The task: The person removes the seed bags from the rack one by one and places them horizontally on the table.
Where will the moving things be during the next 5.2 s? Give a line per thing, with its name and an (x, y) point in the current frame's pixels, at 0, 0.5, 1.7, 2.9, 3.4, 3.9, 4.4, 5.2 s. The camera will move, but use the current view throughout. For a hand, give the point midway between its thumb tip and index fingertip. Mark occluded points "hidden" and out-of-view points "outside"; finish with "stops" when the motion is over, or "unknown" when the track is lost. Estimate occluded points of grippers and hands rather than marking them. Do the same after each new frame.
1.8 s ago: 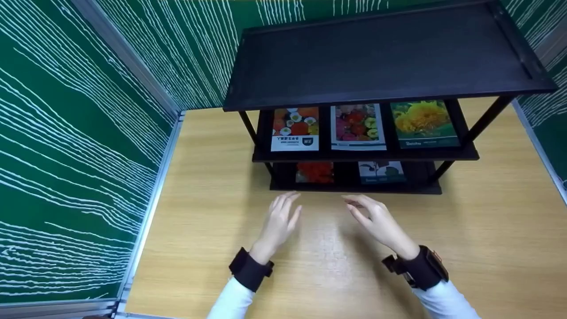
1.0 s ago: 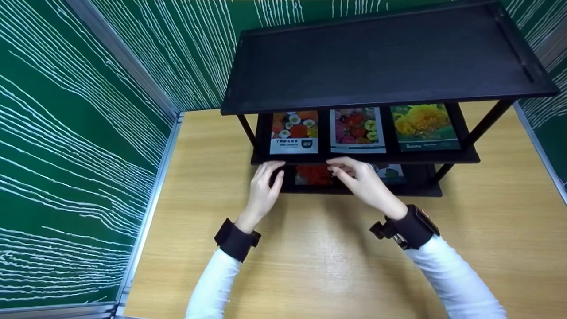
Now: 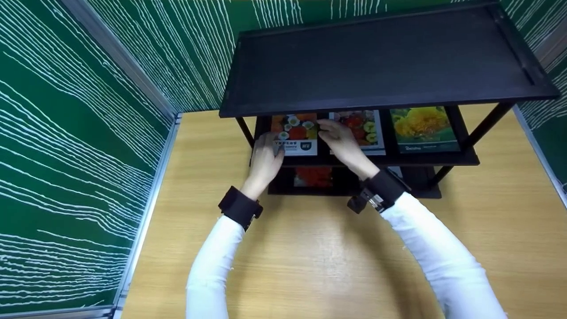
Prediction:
seed bag with orange and white poppies: (294, 130) (296, 130) (302, 140) (297, 175) (300, 190) (299, 205) (299, 213) (300, 220)
left hand: (291, 139) (292, 133) (290, 149) (284, 185) (288, 201) (287, 215) (289, 223) (291, 227)
right hand: (330, 126) (329, 122) (340, 135) (336, 170) (339, 188) (338, 204) (338, 213) (335, 219)

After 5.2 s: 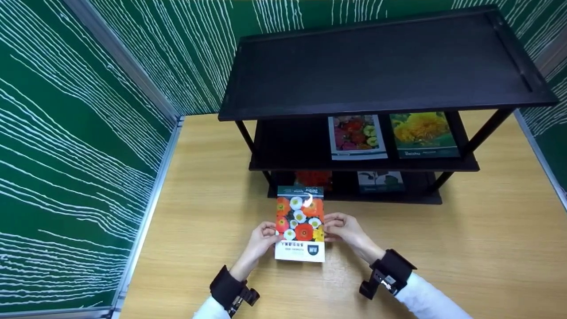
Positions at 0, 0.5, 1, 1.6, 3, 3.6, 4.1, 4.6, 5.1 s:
left hand: (292, 230) (291, 232) (289, 235) (288, 237) (292, 227) (306, 211) (321, 195) (340, 174) (344, 146)
right hand: (335, 222) (332, 225) (329, 227) (327, 230) (329, 224) (344, 206) (357, 190) (374, 165) (389, 142)

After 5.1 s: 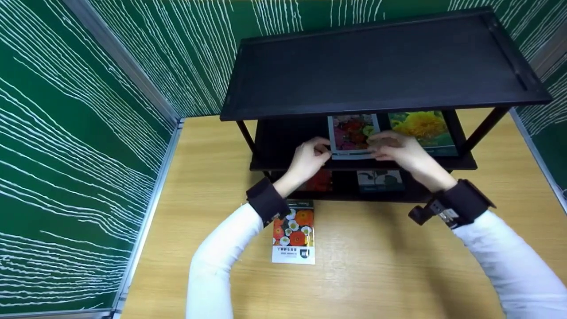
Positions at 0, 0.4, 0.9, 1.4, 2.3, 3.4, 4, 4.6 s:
white seed bag with multicolored flowers: (355, 133) (355, 133) (355, 133) (356, 134) (355, 132) (357, 146) (354, 159) (351, 177)
left hand: (342, 146) (344, 132) (345, 122) (342, 127) (341, 130) (340, 143) (337, 157) (334, 176)
right hand: (387, 142) (386, 124) (391, 115) (392, 115) (394, 121) (394, 137) (396, 152) (392, 168)

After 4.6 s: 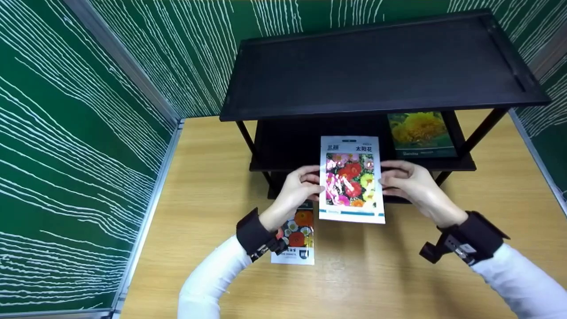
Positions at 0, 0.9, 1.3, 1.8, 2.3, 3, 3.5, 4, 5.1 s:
white seed bag with multicolored flowers: (351, 178) (345, 207) (340, 218) (336, 223) (332, 226) (327, 230) (323, 233) stops
left hand: (334, 176) (328, 204) (325, 215) (323, 220) (320, 224) (316, 227) stops
right hand: (391, 169) (385, 199) (380, 210) (373, 217) (367, 220) (360, 224) (358, 228) (357, 229) (364, 224)

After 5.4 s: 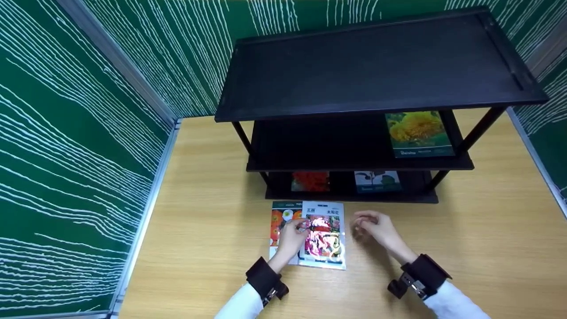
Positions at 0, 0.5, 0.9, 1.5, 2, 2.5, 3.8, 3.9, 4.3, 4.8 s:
green seed bag with yellow sunflower: (418, 130) (418, 130) (418, 130) (418, 130) (418, 130) (418, 130) (418, 130) (416, 130) (414, 130) (404, 132)
left hand: (320, 223) (328, 215) (337, 205) (350, 185) (362, 168) (377, 149) (398, 133) (395, 133) (392, 134) (388, 134)
right hand: (369, 217) (381, 210) (390, 203) (408, 183) (420, 158) (429, 137) (440, 115) (439, 115) (444, 113) (438, 120)

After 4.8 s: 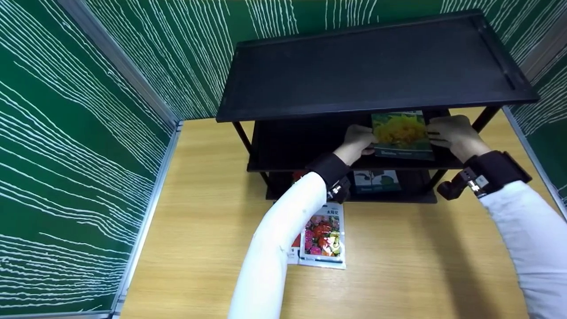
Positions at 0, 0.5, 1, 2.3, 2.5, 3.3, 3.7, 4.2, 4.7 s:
green seed bag with yellow sunflower: (401, 132) (402, 133) (399, 138) (383, 176) (380, 182) (371, 200) (369, 209) (366, 214) (363, 219)
left hand: (386, 134) (385, 134) (382, 140) (367, 182) (365, 188) (357, 209) (355, 217) (353, 222) (351, 226)
right hand: (435, 120) (433, 121) (432, 131) (421, 172) (418, 179) (407, 200) (406, 208) (400, 213) (396, 216)

